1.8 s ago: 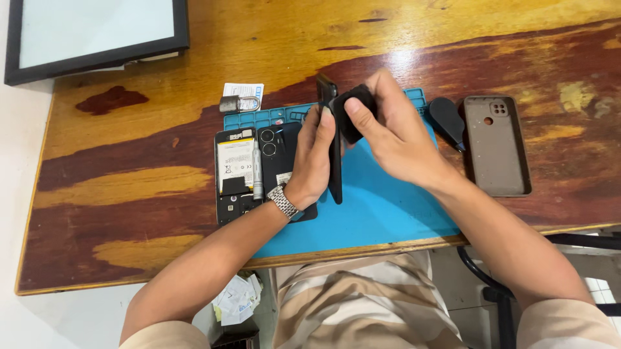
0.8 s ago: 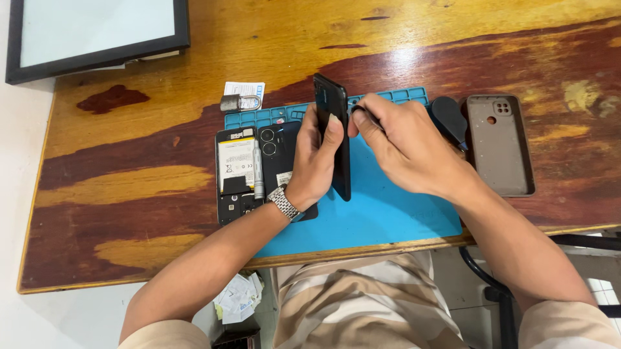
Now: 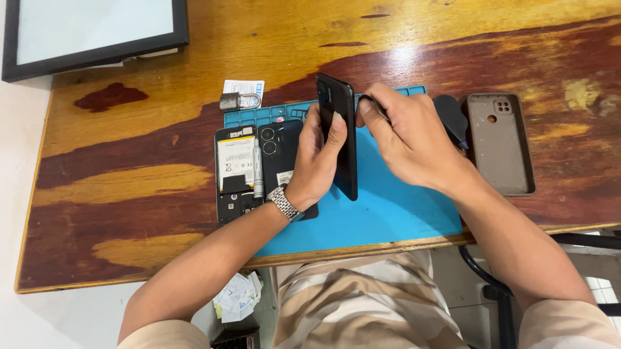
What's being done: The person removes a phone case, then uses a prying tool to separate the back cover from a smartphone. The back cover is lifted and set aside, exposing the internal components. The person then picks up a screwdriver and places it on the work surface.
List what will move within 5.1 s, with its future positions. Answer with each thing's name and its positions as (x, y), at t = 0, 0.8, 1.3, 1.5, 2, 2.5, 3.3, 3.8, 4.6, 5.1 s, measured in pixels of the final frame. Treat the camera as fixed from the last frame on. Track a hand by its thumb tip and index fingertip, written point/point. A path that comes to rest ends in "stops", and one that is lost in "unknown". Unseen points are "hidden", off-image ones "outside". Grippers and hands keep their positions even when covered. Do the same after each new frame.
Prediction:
black smartphone: (341, 137) (342, 135) (338, 136) (337, 136) (336, 134) (338, 123) (316, 111) (305, 97) (307, 95) (319, 91)
thin black prying card: (375, 108) (381, 109) (369, 117) (367, 117) (366, 127) (372, 123) (344, 129) (333, 155) stops
left hand: (340, 119)/(346, 115) (351, 125)/(344, 112) (342, 120)/(341, 114) (340, 117)/(341, 110) (336, 111)/(342, 110) (339, 113)/(339, 88) (311, 90)/(322, 92) (300, 76)/(312, 92) (320, 94)/(315, 96) (336, 109)/(325, 86)
right hand: (362, 106)/(367, 118) (370, 110)/(379, 129) (358, 121)/(368, 134) (355, 122)/(364, 132) (352, 129)/(364, 149) (356, 117)/(356, 133) (329, 128)/(337, 138) (322, 148)/(320, 163) (321, 159)/(332, 176) (322, 154)/(322, 173)

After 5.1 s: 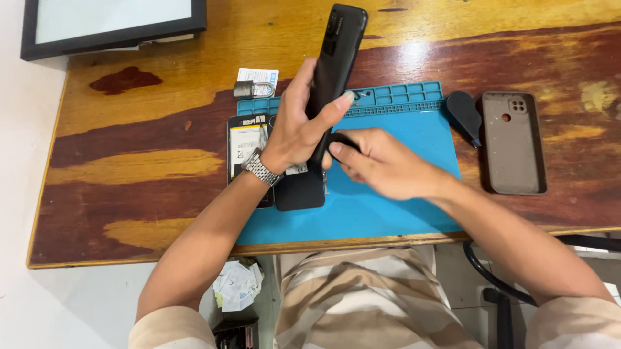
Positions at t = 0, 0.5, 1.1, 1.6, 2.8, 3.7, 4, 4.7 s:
black smartphone: (332, 82) (319, 77) (316, 75) (297, 69) (283, 72) (274, 97) (269, 88) (287, 77)
thin black prying card: (343, 143) (342, 147) (342, 150) (336, 151) (334, 133) (344, 106) (340, 106) (333, 123)
left hand: (348, 102)/(339, 78) (343, 90)/(328, 73) (341, 88)/(320, 66) (312, 66)/(307, 70) (276, 70)/(299, 41) (237, 97)/(289, 70) (230, 78)/(292, 65) (250, 42)/(314, 62)
right hand: (332, 147)/(331, 166) (328, 151)/(342, 157) (327, 153)/(343, 159) (324, 152)/(333, 154) (324, 144)/(329, 103) (334, 119)/(329, 142) (332, 119)/(325, 133) (327, 130)/(327, 136)

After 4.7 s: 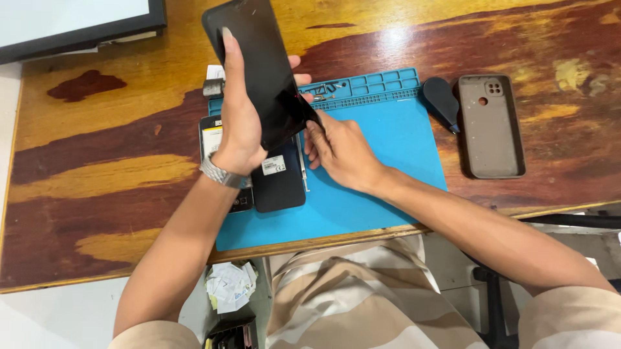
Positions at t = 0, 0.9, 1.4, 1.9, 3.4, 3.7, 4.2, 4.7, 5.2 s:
black smartphone: (260, 73) (248, 91) (259, 88) (265, 79) (327, 98) (330, 99) (331, 100) (338, 101) (326, 110)
thin black prying card: (312, 116) (313, 124) (324, 119) (326, 103) (354, 94) (365, 89) (364, 97) (375, 102) (357, 107)
left hand: (216, 37)/(288, 54) (287, 104)/(291, 88) (304, 103)/(304, 89) (300, 96)/(307, 75) (324, 71)/(330, 69) (325, 72)/(338, 74) (335, 72)/(342, 69) (343, 76)/(347, 69) (331, 91)/(335, 66)
right hand: (307, 125)/(308, 130) (336, 130)/(336, 123) (339, 128)/(341, 119) (336, 121)/(345, 111) (344, 91)/(354, 90) (345, 92)/(346, 94) (341, 90)/(341, 93) (349, 103)/(359, 105) (336, 116)/(349, 121)

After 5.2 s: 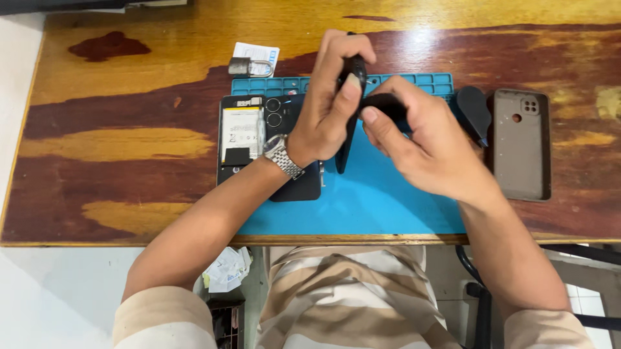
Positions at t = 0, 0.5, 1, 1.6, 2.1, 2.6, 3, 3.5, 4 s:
black smartphone: (351, 107) (349, 108) (342, 106) (343, 105) (332, 102) (328, 99) (330, 96) (343, 97) (341, 96)
thin black prying card: (384, 108) (382, 115) (372, 116) (373, 117) (360, 122) (355, 125) (357, 119) (383, 115) (380, 114)
left hand: (360, 88)/(367, 62) (355, 80)/(365, 61) (346, 76)/(364, 59) (342, 72)/(356, 61) (323, 58)/(343, 47) (314, 55)/(336, 45) (338, 53)/(332, 32) (368, 76)/(332, 28) (359, 75)/(330, 30)
right hand: (362, 114)/(373, 121) (362, 110)/(367, 107) (353, 110)/(359, 105) (354, 110)/(358, 106) (343, 116)/(347, 113) (339, 120)/(344, 119) (342, 113)/(344, 112) (364, 112)/(354, 114) (356, 110)/(356, 112)

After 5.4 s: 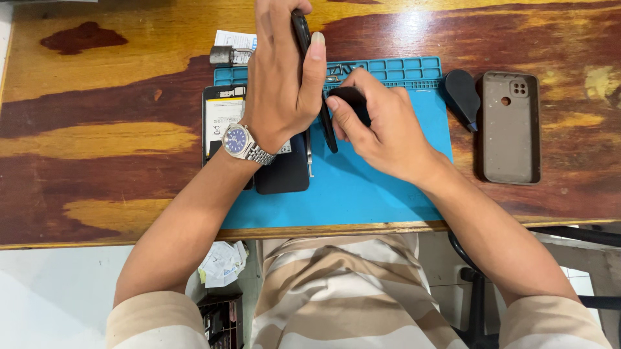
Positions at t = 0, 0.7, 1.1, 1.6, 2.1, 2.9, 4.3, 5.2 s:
black smartphone: (316, 82) (316, 82) (315, 82) (314, 82) (314, 82) (307, 78) (314, 88) (331, 91)
thin black prying card: (350, 104) (350, 104) (350, 104) (350, 106) (349, 107) (343, 115) (347, 128) (409, 89)
left hand: (316, 40)/(302, 10) (317, 39)/(300, 9) (315, 43)/(299, 9) (316, 40)/(299, 9) (315, 43)/(303, 13) (299, 31)/(297, 17) (314, 59)/(309, 20) (346, 80)/(330, 34)
right hand: (331, 101)/(344, 107) (330, 102)/(348, 111) (330, 101)/(348, 110) (329, 103)/(347, 113) (328, 105)/(346, 117) (324, 112)/(340, 121) (328, 129)/(336, 130) (375, 92)/(380, 102)

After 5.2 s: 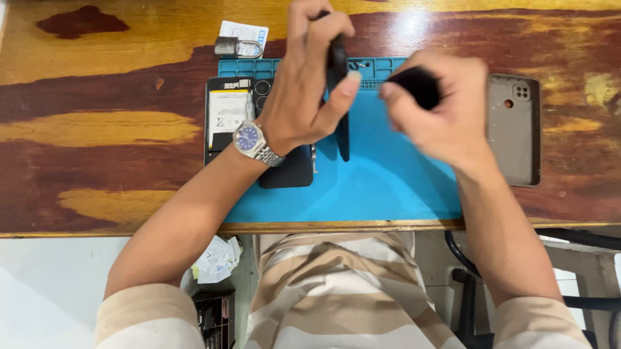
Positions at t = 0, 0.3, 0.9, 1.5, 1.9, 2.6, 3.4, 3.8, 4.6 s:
black smartphone: (338, 87) (342, 91) (338, 90) (335, 92) (323, 83) (335, 88) (343, 94) (334, 94) (330, 99)
thin black prying card: (414, 88) (390, 106) (377, 106) (364, 102) (341, 119) (373, 97) (381, 104) (359, 121) (355, 140)
left hand: (353, 77)/(339, 30) (356, 92)/(342, 37) (331, 81)/(334, 30) (331, 61)/(330, 28) (322, 32)/(324, 16) (318, 46)/(329, 32) (349, 81)/(341, 37) (336, 87)/(340, 44) (351, 107)/(340, 61)
right hand: (380, 90)/(385, 101) (361, 102)/(368, 113) (352, 102)/(358, 108) (345, 104)/(356, 107) (329, 119)/(337, 118) (349, 88)/(359, 93) (356, 93)/(372, 101) (340, 123)/(354, 119) (345, 138)/(351, 131)

